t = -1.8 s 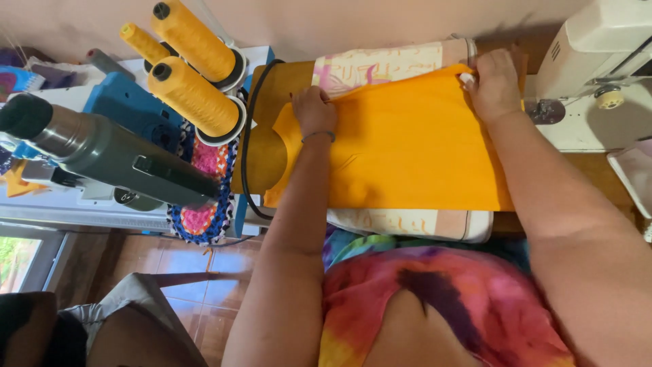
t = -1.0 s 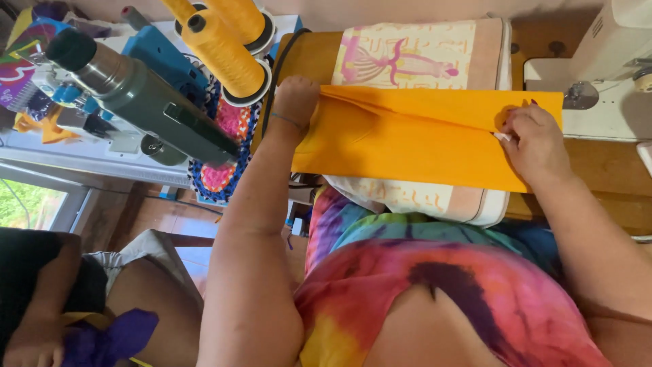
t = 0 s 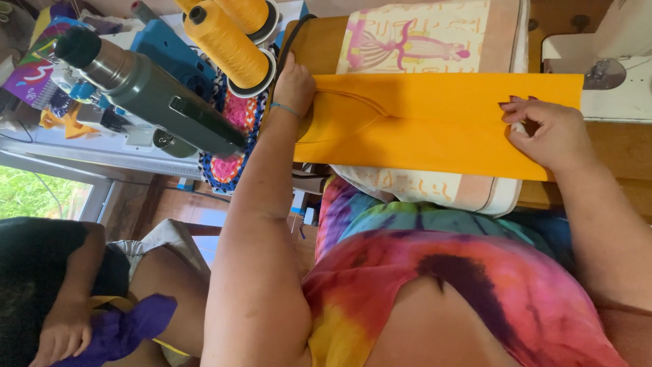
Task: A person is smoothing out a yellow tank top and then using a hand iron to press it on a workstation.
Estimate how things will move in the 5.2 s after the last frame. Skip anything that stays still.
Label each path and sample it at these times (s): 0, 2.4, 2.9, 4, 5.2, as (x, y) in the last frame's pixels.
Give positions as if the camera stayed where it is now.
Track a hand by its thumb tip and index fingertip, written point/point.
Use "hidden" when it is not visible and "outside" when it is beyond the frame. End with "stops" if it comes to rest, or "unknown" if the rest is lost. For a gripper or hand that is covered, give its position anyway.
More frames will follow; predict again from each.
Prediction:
yellow tank top: (433, 123) (469, 128) (389, 130) (387, 124) (391, 117)
left hand: (306, 84)/(301, 87) (475, 131)/(485, 104) (409, 160)/(420, 105) (336, 137)/(321, 126) (418, 185)/(414, 144)
right hand: (508, 128)/(506, 121) (566, 46)/(555, 6) (347, 83)/(339, 76) (383, 67)/(384, 65) (442, 79)/(452, 77)

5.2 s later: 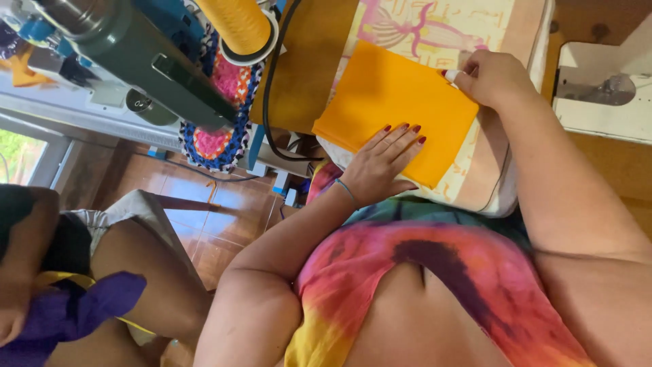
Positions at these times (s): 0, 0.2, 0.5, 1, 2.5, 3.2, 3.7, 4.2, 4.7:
yellow tank top: (399, 110) (403, 111) (424, 114) (447, 125) (447, 126) (436, 94) (421, 87) (430, 82) (436, 81)
left hand: (420, 185)/(422, 142) (425, 183)/(430, 146) (430, 189)/(446, 160) (404, 197)/(436, 179) (391, 175)/(423, 151) (391, 133)/(389, 138) (382, 94)/(352, 62) (426, 109)/(420, 64) (434, 104)/(411, 70)
right hand: (456, 76)/(465, 75) (473, 87)/(474, 77) (505, 115)/(507, 104) (534, 169)/(530, 167) (505, 150)/(496, 125) (497, 98)/(492, 93) (469, 70)/(471, 68) (482, 74)/(481, 62) (490, 81)/(487, 69)

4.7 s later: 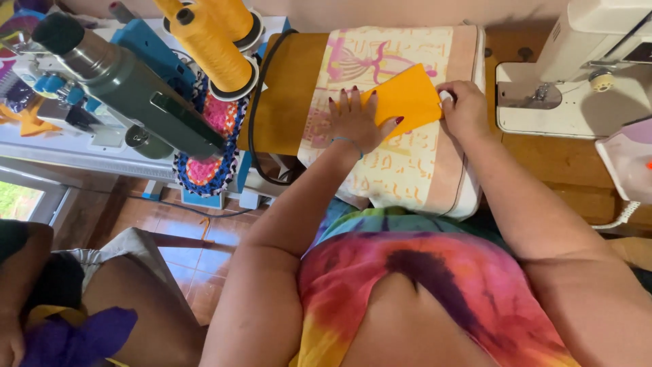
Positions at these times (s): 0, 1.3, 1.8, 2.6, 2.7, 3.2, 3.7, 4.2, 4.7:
yellow tank top: (397, 102) (410, 103) (406, 124) (465, 182) (496, 195) (577, 234) (609, 296) outside hidden
left hand: (396, 120)/(375, 94) (326, 85)/(353, 88) (380, 108)/(360, 96) (426, 147)/(424, 134) (448, 155)/(444, 141) (533, 204)/(528, 186) (609, 242)/(624, 221) (518, 153)/(529, 150) (510, 159)/(520, 155)
right hand: (443, 99)/(439, 90) (395, 133)/(385, 99) (445, 122)/(460, 94) (523, 213)/(508, 191) (567, 246)/(548, 209) (589, 261)/(593, 231) (638, 325)/(629, 299) outside unknown

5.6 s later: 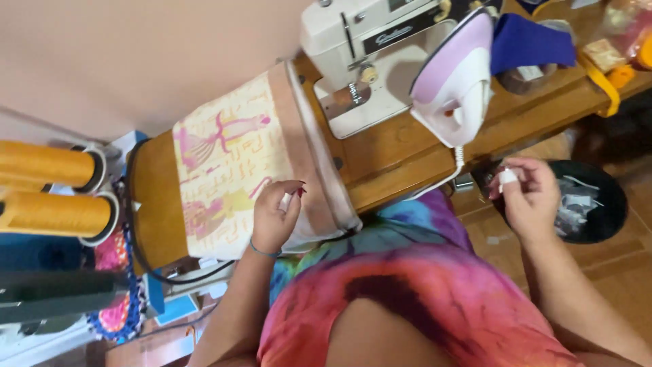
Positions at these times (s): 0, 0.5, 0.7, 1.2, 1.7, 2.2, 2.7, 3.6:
cream and pink patterned folded cloth: (255, 163) (255, 163) (261, 174) (267, 164) (247, 169) (239, 173) (217, 177) (215, 186)
left hand: (296, 192)/(301, 188) (188, 212)/(185, 211) (187, 178)/(178, 181) (174, 124)/(181, 112) (158, 129)/(157, 122) (149, 127)/(147, 121) (154, 183)/(126, 171) (150, 233)/(144, 221)
right hand: (508, 172)/(510, 163) (340, 181)/(330, 168) (296, 168)/(288, 137) (281, 157)/(276, 129) (264, 159)/(249, 131) (244, 153)/(234, 124) (238, 153)/(230, 127) (281, 185)/(269, 160)

